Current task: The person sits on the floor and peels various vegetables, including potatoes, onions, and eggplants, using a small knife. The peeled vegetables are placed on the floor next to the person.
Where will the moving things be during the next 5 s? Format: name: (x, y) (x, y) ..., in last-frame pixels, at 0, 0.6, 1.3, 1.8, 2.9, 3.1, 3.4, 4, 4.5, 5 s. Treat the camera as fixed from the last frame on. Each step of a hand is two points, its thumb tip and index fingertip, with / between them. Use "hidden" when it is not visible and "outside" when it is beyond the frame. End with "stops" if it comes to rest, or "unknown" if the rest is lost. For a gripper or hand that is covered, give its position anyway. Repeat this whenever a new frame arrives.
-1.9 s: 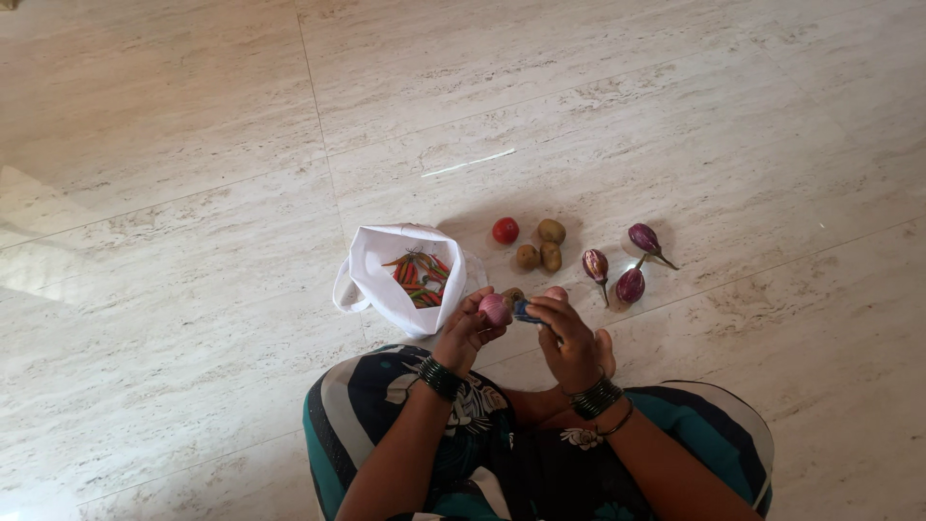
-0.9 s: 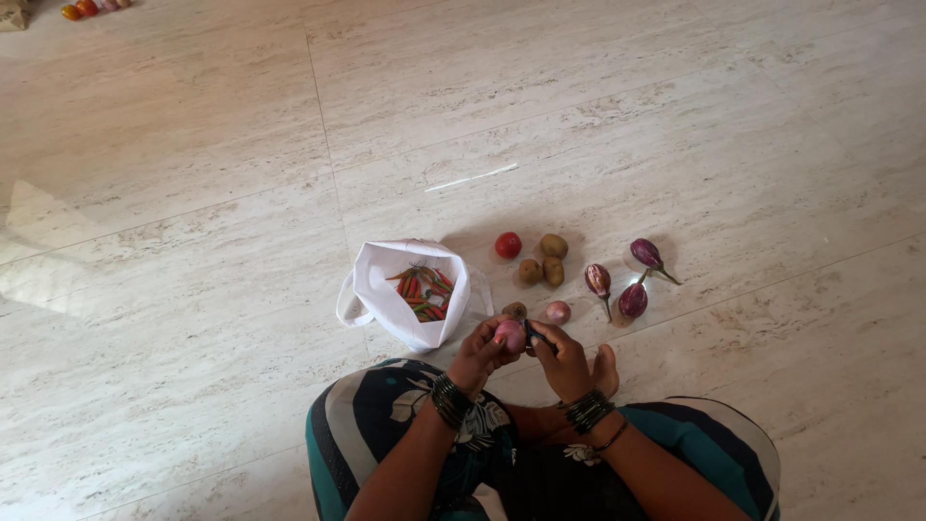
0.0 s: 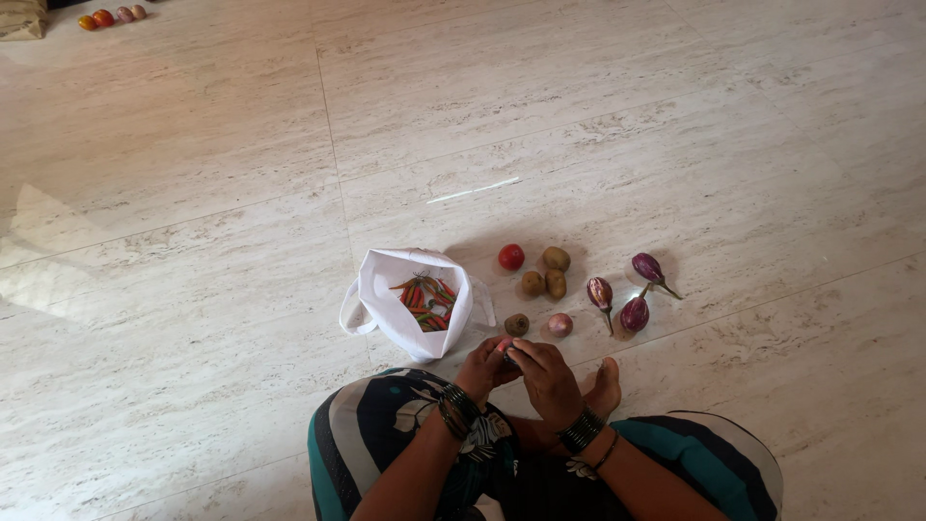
purple-pink onion: (505, 349) (516, 357) (504, 349) (517, 362) (503, 348) (500, 341) (496, 337) (510, 338) (519, 345) (525, 354)
small blue peeling knife: (525, 353) (533, 353) (517, 361) (532, 351) (550, 351) (542, 355) (540, 354) (547, 347) (544, 345) (537, 346)
left hand: (502, 343)/(513, 341) (506, 351)/(515, 343) (500, 345)/(505, 341) (514, 358)/(519, 347) (512, 354)/(504, 336) (502, 332)/(498, 333) (489, 321)/(497, 325) (500, 338)/(511, 320) (516, 357)/(519, 327) (519, 364)/(525, 335)
right hand: (527, 368)/(513, 349) (539, 355)/(532, 341) (523, 367)/(514, 346) (534, 351)/(528, 340) (556, 348)/(552, 336) (549, 351)/(540, 342) (531, 358)/(526, 342) (546, 346)/(540, 335) stops

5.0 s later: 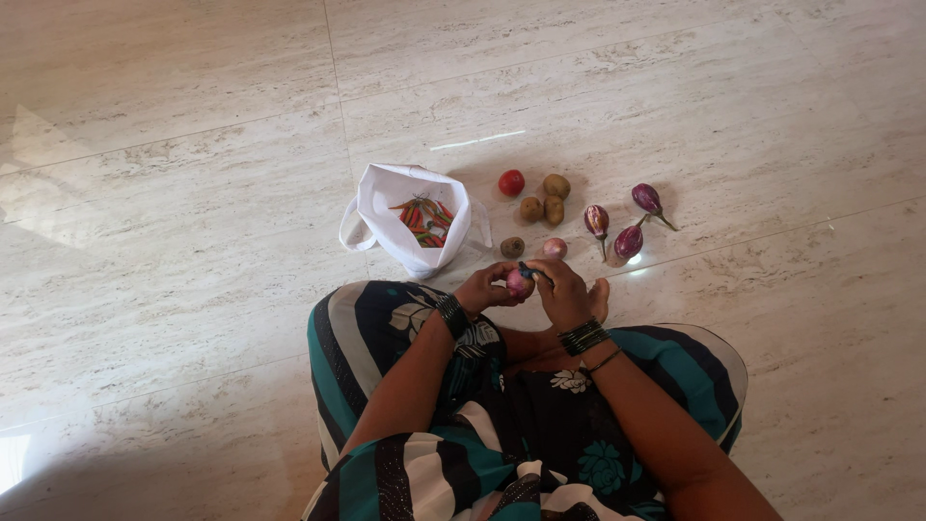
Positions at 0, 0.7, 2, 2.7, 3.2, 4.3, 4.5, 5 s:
purple-pink onion: (519, 284) (512, 267) (518, 279) (510, 273) (520, 282) (525, 291) (531, 282) (549, 264)
small blue peeling knife: (531, 272) (541, 276) (533, 271) (532, 283) (539, 274) (535, 278) (550, 274) (569, 258)
left hand: (513, 293)/(521, 267) (507, 271)/(510, 255) (513, 292)/(516, 262) (512, 288)/(507, 257) (516, 292)/(518, 266) (521, 305)/(524, 276) (530, 294)/(527, 266) (536, 281)/(532, 242)
right hand: (535, 275)/(531, 262) (534, 278)/(532, 267) (539, 273)/(535, 261) (526, 284)/(523, 271) (539, 273)/(536, 263) (540, 274)/(538, 266) (548, 268)/(545, 266) (552, 259)/(556, 247)

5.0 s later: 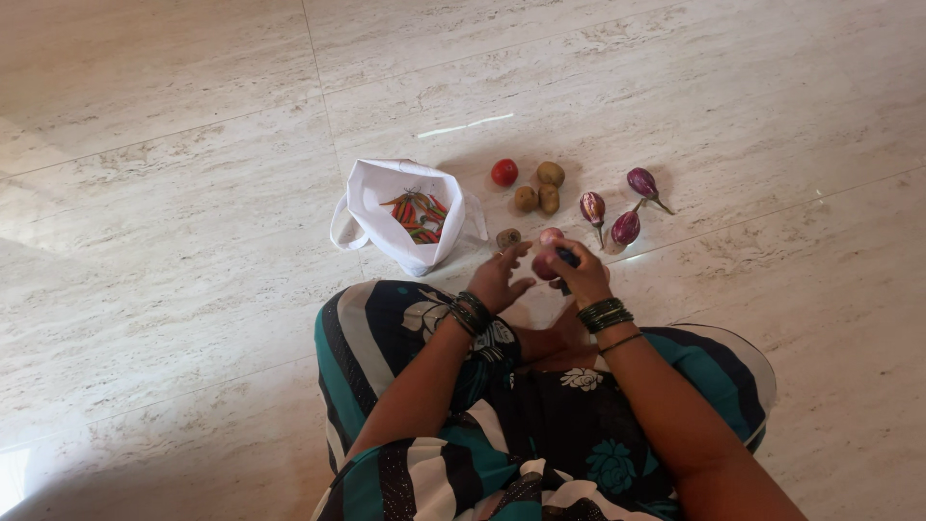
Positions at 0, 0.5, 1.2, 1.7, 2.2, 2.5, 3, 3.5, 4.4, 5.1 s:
purple-pink onion: (547, 263) (582, 251) (576, 249) (574, 243) (574, 243) (568, 251) stops
small blue peeling knife: (567, 256) (576, 254) (586, 251) (587, 249) hidden hidden hidden hidden hidden (647, 243)
white cloth bag of chillies: (405, 214) (404, 227) (397, 223) (385, 229) (380, 239) stops
purple eggplant: (625, 227) (625, 227) (625, 227) (625, 227) (625, 227) (625, 227) (625, 227) (622, 230) (617, 235) (646, 214)
left hand: (534, 283)/(529, 243) (396, 211)/(388, 209) (354, 243)/(355, 223) (404, 242)/(408, 239) (424, 255)/(418, 236) (424, 242)/(411, 223) (380, 238)/(391, 219) (423, 243)/(410, 232) (419, 239)/(405, 229) (413, 229)/(408, 222)
right hand: (550, 258)/(553, 244) (576, 250)/(582, 240) (581, 253)/(582, 235) (585, 255)/(589, 234) (582, 259)/(578, 222) (573, 258)/(569, 233) (544, 255)/(526, 234) (578, 222)/(593, 198) (622, 210)/(642, 222) (643, 211)/(645, 217)

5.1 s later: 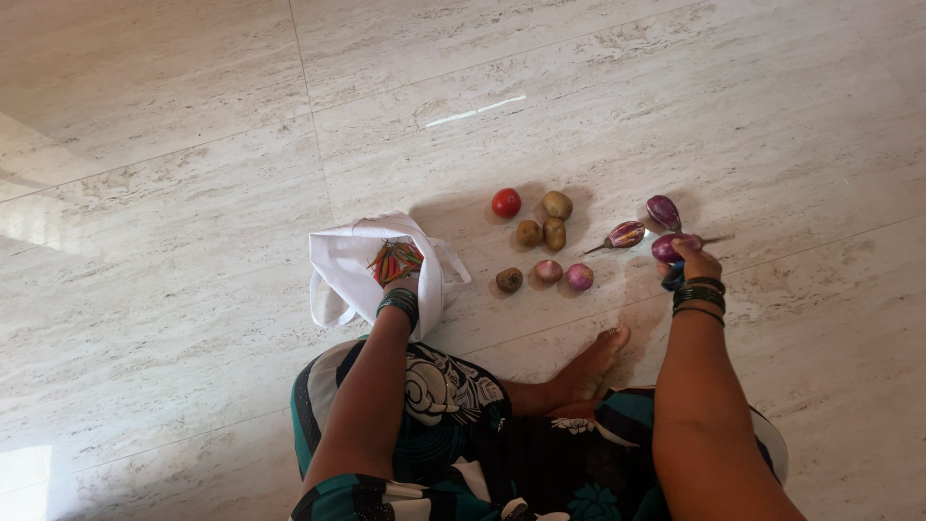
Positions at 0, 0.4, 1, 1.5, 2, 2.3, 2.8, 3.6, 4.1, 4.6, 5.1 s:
purple eggplant: (674, 247) (676, 241) (657, 237) (660, 244) stops
large brown potato: hidden hidden hidden hidden (391, 274) (394, 262) (392, 255) (390, 257) (396, 257) (392, 257) (388, 260)
oval brown potato: (554, 233) (554, 233) (554, 233) (554, 233) (560, 232) (575, 236) stops
left hand: (417, 249)/(413, 239) (425, 259)/(409, 243) (406, 241)/(403, 235) (426, 273)/(400, 257) (396, 276)/(376, 258) (388, 263)/(376, 249) (382, 256)/(381, 245) (378, 258)/(379, 250) (383, 257)/(383, 249) (383, 258)/(383, 249) (373, 257)/(379, 250)
right hand: (671, 241)/(674, 245) (691, 237)/(702, 229) (649, 252)/(674, 228) (591, 238)/(598, 235) (530, 246)/(516, 233) (535, 243)/(529, 232) (523, 268)/(509, 248) (563, 275)/(547, 249) (568, 277)/(557, 265) (590, 287)/(577, 255) (596, 274)/(607, 262)

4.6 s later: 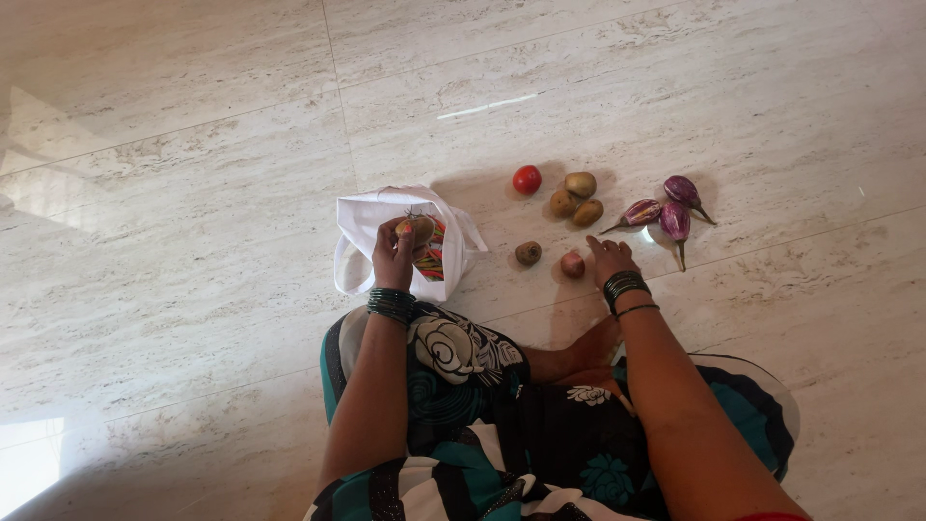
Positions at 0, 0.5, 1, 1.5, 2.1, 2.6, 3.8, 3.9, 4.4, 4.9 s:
small blue peeling knife: hidden hidden hidden (617, 267) (548, 295) (520, 297) (537, 296) (539, 292) (522, 295) (535, 290)
large brown potato: (415, 229) (411, 230) (501, 279) (494, 277) (494, 275) (497, 282) (511, 286) (510, 283) (506, 284) (515, 288)
left hand: (406, 228)/(406, 221) (398, 226)/(402, 221) (485, 266)/(493, 256) (478, 264)/(488, 260) (475, 261)/(485, 257) (483, 263)/(495, 267) (503, 280)/(508, 267) (500, 276)/(505, 264) (498, 270)/(504, 275) (507, 287)/(507, 270)
right hand: (605, 266)/(592, 236) (611, 254)/(622, 243) (598, 264)/(602, 246) (608, 232)/(619, 219) (550, 286)/(538, 266) (525, 299)/(515, 281) (529, 291)/(520, 275) (528, 292)/(522, 273) (517, 303)/(514, 283) (531, 287)/(522, 271)

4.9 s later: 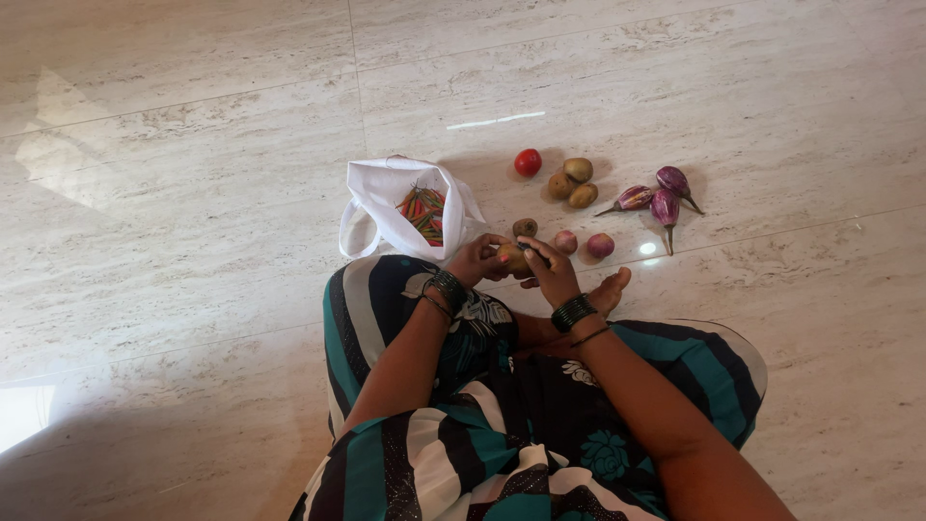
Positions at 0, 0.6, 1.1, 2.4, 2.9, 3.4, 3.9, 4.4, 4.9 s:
left hand: (505, 256)/(506, 243) (496, 238)/(504, 254) (504, 254)/(506, 245) (504, 254)/(504, 250) (497, 241)/(503, 247) (507, 257)/(505, 252) (506, 255)/(504, 246) (502, 247)/(502, 253) (509, 263)/(505, 244)

